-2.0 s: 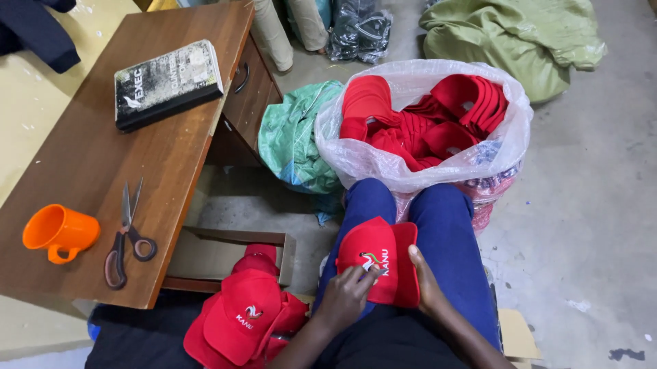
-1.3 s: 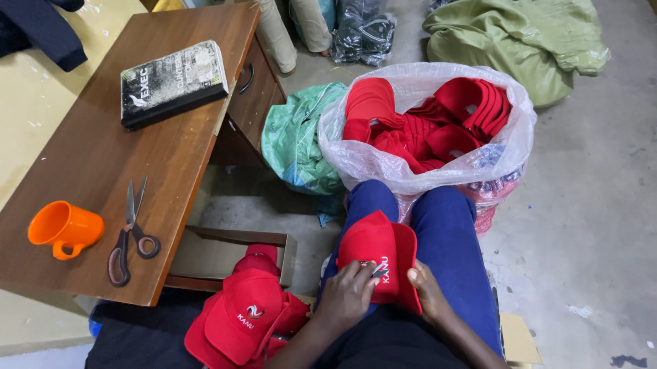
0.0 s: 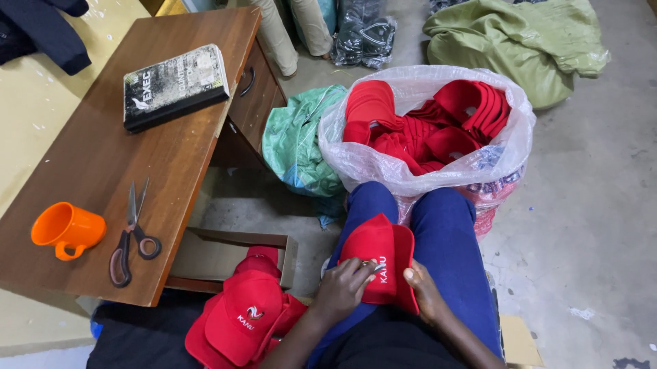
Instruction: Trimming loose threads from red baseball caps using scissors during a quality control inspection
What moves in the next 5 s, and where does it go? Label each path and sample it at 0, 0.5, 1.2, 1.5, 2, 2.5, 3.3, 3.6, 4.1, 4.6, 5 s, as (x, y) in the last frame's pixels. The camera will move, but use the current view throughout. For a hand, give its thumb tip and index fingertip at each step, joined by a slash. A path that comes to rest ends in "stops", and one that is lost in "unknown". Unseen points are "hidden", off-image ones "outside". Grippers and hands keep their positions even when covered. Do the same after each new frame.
red KANU baseball cap: (378, 262) (378, 263) (379, 263) (385, 258) (359, 262) hidden hidden hidden hidden hidden hidden
small purple thread snips: (376, 270) (370, 270) (370, 311) (341, 261) (297, 253) hidden hidden hidden (382, 159) (375, 203) (368, 169)
red KANU baseball cap: hidden hidden hidden hidden hidden hidden hidden hidden (386, 200) (370, 231) (359, 231)
left hand: (370, 277)/(377, 261) (368, 278)/(373, 259) (381, 311)/(394, 304) (356, 267)/(366, 261) (309, 235)/(314, 236) (206, 303)/(205, 309) (366, 189)/(381, 176) (368, 189)/(368, 186) (382, 161)/(394, 142) (381, 199)/(386, 202) (373, 150)/(375, 149)
right hand: (405, 271)/(384, 253) (405, 269)/(378, 257) (419, 253)/(394, 246) (421, 254)/(395, 245) (396, 309)/(384, 268) (381, 270)/(374, 268) (365, 249)/(368, 252) (377, 220)/(394, 212) (394, 209)/(391, 207) unknown

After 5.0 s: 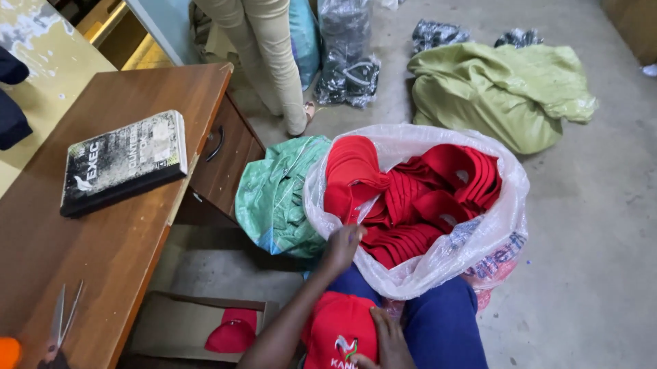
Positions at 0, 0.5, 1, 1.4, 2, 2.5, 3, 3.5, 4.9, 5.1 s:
small purple thread snips: (352, 262) (345, 212) hidden hidden hidden hidden hidden hidden outside outside
red KANU baseball cap: (342, 336) (351, 335) (342, 326) (345, 357) outside outside outside outside outside outside
left hand: (359, 234)/(361, 232) (346, 217)/(343, 213) outside (358, 350)/(365, 345) (319, 346)/(322, 333) (317, 357)/(316, 339) (287, 352)/(300, 350) outside/(317, 358) outside outside
right hand: (348, 358)/(371, 308) (378, 329)/(378, 303) (403, 306)/(374, 303) (377, 324)/(370, 299) (380, 328)/(373, 320) outside outside/(402, 368) outside outside outside

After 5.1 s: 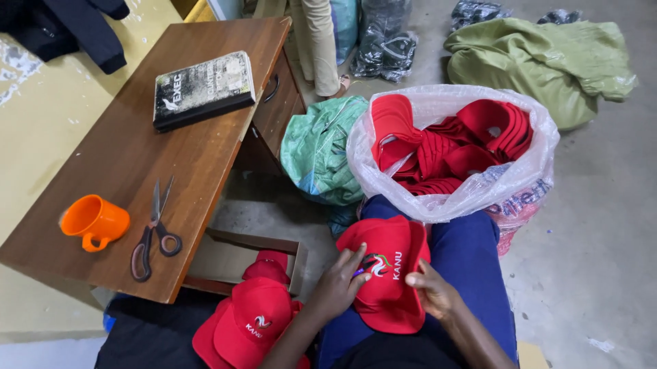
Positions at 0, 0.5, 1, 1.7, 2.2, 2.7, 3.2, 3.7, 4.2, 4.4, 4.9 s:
small purple thread snips: (363, 269) (365, 273) (365, 273) (365, 270) (373, 274) (376, 272) (377, 273) (378, 271) stops
left hand: (367, 273)/(366, 242) (363, 278)/(367, 262) (362, 277)/(367, 264) (363, 276)/(369, 266) (372, 283)/(377, 267) (372, 277)/(377, 263) (372, 277)/(378, 263) (372, 277)/(378, 261) (373, 275)/(380, 265) stops
right hand: (406, 279)/(391, 254) (408, 289)/(394, 256) (409, 292)/(392, 257) (412, 299)/(393, 258) (412, 283)/(393, 261) (412, 284)/(392, 263) (412, 286)/(393, 266) (410, 285)/(397, 265) stops

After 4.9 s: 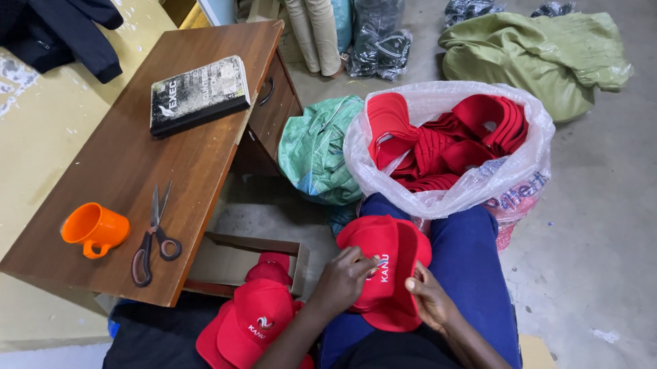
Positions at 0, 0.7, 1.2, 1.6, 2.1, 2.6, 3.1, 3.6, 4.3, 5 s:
small purple thread snips: (377, 264) (377, 275) (376, 275) (376, 272) (376, 273) (377, 273) (375, 276) (374, 279) (373, 274) (367, 272)
left hand: (372, 268)/(377, 262) (371, 282)/(378, 268) (369, 279)/(377, 266) (369, 278)/(377, 266) (371, 280)/(376, 265) (370, 278)/(377, 265) (367, 280)/(374, 268) (368, 285)/(372, 273) (371, 278)/(376, 271) (365, 278)/(369, 260)
right hand: (404, 282)/(394, 258) (408, 274)/(391, 256) (408, 274)/(392, 259) (407, 274)/(394, 261) (408, 274)/(392, 257) (408, 275)/(391, 256) (408, 270)/(392, 254) (408, 268)/(392, 255) (407, 265)/(383, 262) (416, 270)/(383, 257)

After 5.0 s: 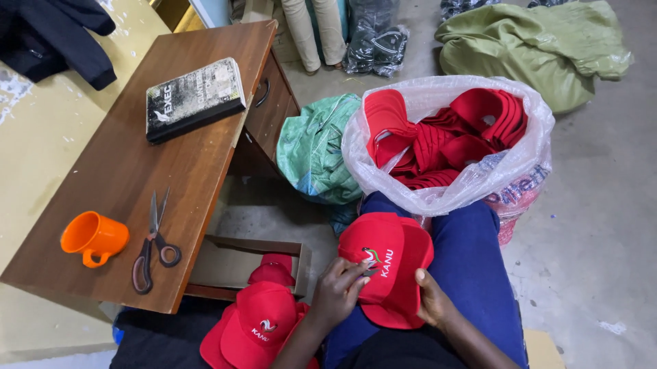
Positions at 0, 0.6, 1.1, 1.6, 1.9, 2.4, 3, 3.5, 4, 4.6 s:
small purple thread snips: (368, 272) (361, 260) (367, 263) (372, 269) (371, 265) (374, 262) (366, 280) (277, 252) (257, 291) (380, 240)
red KANU baseball cap: (385, 261) (388, 264) (386, 265) (385, 265) (386, 264) (385, 265) (378, 263) (344, 271) (189, 354) (185, 362)
red KANU baseball cap: (390, 316) (390, 316) (390, 316) (390, 316) (390, 316) (390, 316) (390, 316) (390, 316) (388, 264) (394, 266)
left hand: (366, 278)/(369, 260) (365, 271)/(373, 259) (364, 273)/(374, 260) (367, 270)/(377, 265) (366, 268)/(375, 257) (367, 264)/(374, 257) (367, 292)/(379, 277) (291, 251)/(302, 248) (243, 301)/(255, 295) (387, 237)/(384, 221)
right hand: (417, 269)/(384, 256) (411, 257)/(387, 249) (408, 259)/(384, 251) (409, 260)/(384, 251) (408, 261)/(386, 252) (413, 261)/(388, 256) (416, 265)/(392, 258) (398, 326)/(384, 284) (427, 262)/(425, 258) (427, 268)/(422, 251)

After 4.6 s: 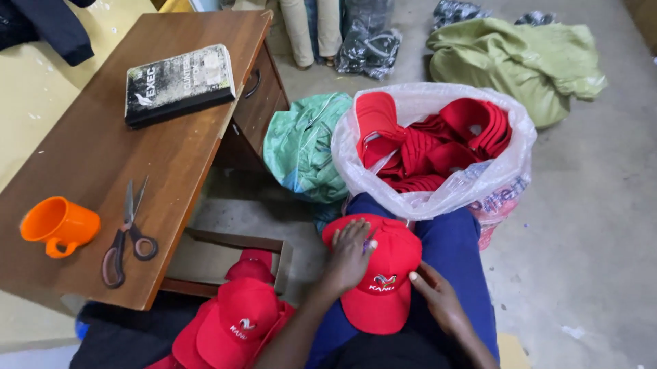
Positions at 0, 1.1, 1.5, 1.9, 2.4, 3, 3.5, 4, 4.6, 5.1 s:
small purple thread snips: (366, 245) (340, 279) (334, 271) hidden hidden hidden (327, 271) (364, 275) stops
red KANU baseball cap: (380, 272) (395, 263) (395, 258) (376, 280) (381, 285) (392, 286) (375, 263) stops
left hand: (374, 242)/(371, 226) (346, 263)/(354, 247) (346, 262)/(351, 252) (345, 327)/(361, 314) unknown
right hand: (412, 275)/(407, 257) (438, 284)/(415, 270) (423, 278)/(413, 252) (414, 292)/(403, 271) (425, 287)/(412, 277) (460, 288)/(427, 268) (405, 265)/(384, 250) (401, 272)/(382, 254) stops

